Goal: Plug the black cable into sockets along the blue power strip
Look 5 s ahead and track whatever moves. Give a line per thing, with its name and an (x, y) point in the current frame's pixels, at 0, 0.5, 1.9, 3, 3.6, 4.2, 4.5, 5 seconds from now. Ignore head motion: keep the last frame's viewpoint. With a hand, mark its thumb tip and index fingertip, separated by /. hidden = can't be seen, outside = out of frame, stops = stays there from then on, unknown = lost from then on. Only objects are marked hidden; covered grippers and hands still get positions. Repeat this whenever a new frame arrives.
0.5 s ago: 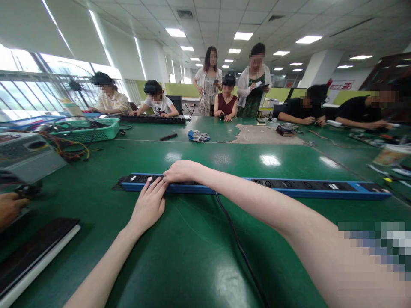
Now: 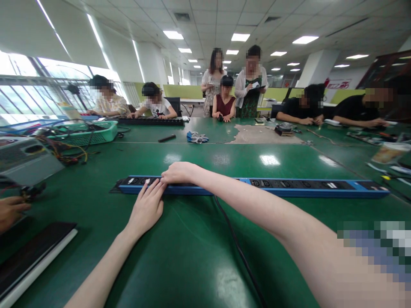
black power cable with plug: (236, 243) (237, 243) (244, 236) (245, 238) (245, 240) (244, 237) (244, 239) (239, 227)
right hand: (168, 181)/(168, 182) (167, 181)/(168, 182) (183, 177)/(180, 177) (181, 178)/(179, 179) (178, 178)/(178, 179) (179, 180)/(179, 182) (179, 180)/(178, 181) (188, 150)/(183, 152)

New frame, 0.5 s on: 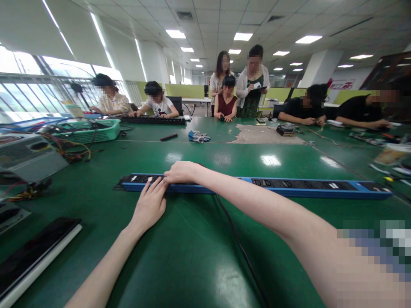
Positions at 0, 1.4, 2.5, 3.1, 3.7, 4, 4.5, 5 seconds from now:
black power cable with plug: (239, 241) (246, 235) (247, 237) (247, 239) (246, 236) (247, 237) (242, 226) (267, 232)
right hand: (171, 180)/(171, 181) (186, 175)/(183, 176) (185, 176)/(182, 178) (181, 177)/(181, 178) (182, 179)/(182, 180) (182, 178)/(181, 179) (192, 149)/(187, 151) (233, 166)/(232, 163)

